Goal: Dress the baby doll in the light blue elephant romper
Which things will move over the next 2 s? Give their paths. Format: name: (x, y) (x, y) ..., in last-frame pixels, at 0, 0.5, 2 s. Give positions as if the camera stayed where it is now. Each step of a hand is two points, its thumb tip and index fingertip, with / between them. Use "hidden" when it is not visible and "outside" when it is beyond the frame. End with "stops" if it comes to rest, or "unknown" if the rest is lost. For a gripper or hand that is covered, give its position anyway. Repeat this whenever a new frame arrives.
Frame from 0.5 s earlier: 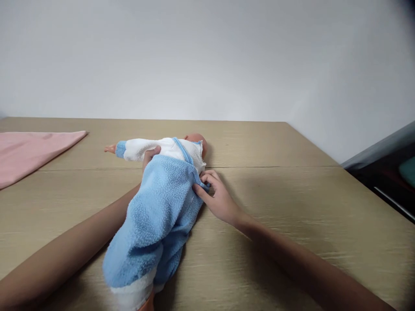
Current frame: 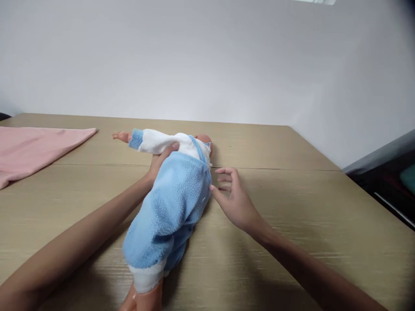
baby doll in light blue elephant romper: (176, 194) (194, 206) (225, 213)
left hand: (179, 142)/(184, 140) (209, 156)/(207, 145) (187, 181)/(186, 184)
right hand: (210, 184)/(217, 173) (235, 161)/(211, 168) (265, 177)/(250, 183)

